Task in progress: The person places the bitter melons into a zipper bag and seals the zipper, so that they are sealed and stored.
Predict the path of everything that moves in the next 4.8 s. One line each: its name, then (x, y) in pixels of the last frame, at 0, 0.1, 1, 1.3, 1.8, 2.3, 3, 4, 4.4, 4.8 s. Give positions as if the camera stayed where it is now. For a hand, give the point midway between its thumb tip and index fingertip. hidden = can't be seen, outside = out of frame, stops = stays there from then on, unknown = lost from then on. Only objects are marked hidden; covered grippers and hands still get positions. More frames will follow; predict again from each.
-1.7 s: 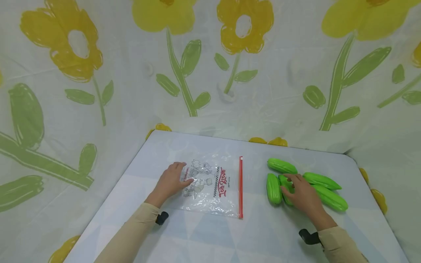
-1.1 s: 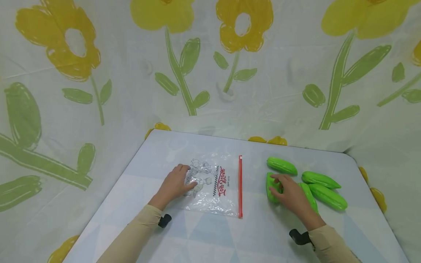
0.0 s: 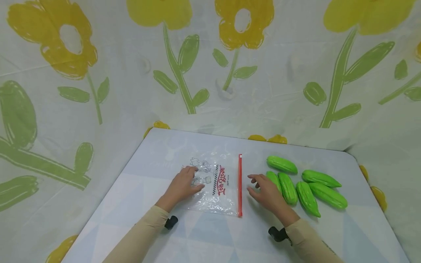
clear zipper bag with red seal: (210, 184) (210, 184) (210, 184) (209, 186) (206, 189) stops
left hand: (199, 179) (200, 179) (204, 186) (202, 188) (201, 191) (216, 185) (231, 184) (238, 187) (235, 187) (233, 192)
right hand: (247, 184) (245, 184) (238, 183) (237, 182) (236, 183) (236, 185) (239, 185) (238, 190) stops

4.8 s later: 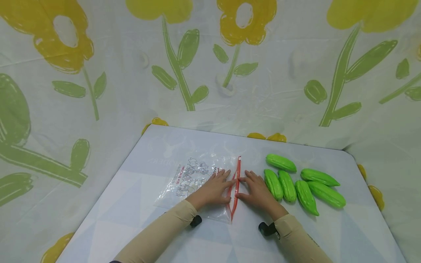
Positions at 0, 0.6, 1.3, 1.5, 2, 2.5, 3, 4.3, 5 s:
clear zipper bag with red seal: (201, 186) (201, 186) (202, 177) (201, 178) (202, 180) (203, 177) (202, 179) (203, 177) (202, 175)
left hand: (232, 190) (234, 189) (228, 168) (229, 171) (230, 178) (231, 175) (226, 179) (230, 180) (225, 166)

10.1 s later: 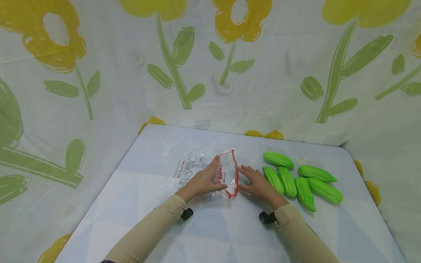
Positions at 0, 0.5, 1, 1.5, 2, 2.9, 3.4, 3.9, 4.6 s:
green bitter melon: (274, 180) (274, 180) (274, 180) (274, 180) (273, 182) (269, 180) (257, 177) stops
right hand: (235, 178) (242, 177) (254, 175) (268, 175) (274, 178) (267, 181) (256, 177) stops

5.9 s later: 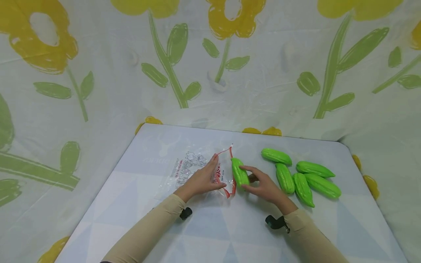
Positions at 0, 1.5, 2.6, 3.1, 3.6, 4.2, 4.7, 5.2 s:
green bitter melon: (239, 174) (230, 173) (229, 176) stops
green bitter melon: (285, 178) (285, 178) (285, 178) (285, 178) (285, 178) (285, 178) (286, 179) (274, 179)
right hand: (239, 177) (228, 175) (231, 177) (245, 178) (266, 179) (284, 177) (283, 181) (271, 182)

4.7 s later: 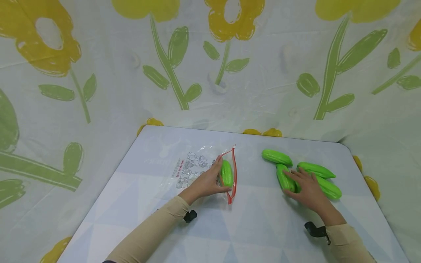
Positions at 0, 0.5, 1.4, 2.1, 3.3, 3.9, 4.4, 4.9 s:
green bitter melon: (285, 180) (273, 180) (261, 179) (260, 179) (239, 175) (232, 174) (227, 173) (225, 173)
right hand: (283, 182) (271, 183) (260, 181) (259, 181) (238, 179) (233, 176) (227, 176) (227, 176)

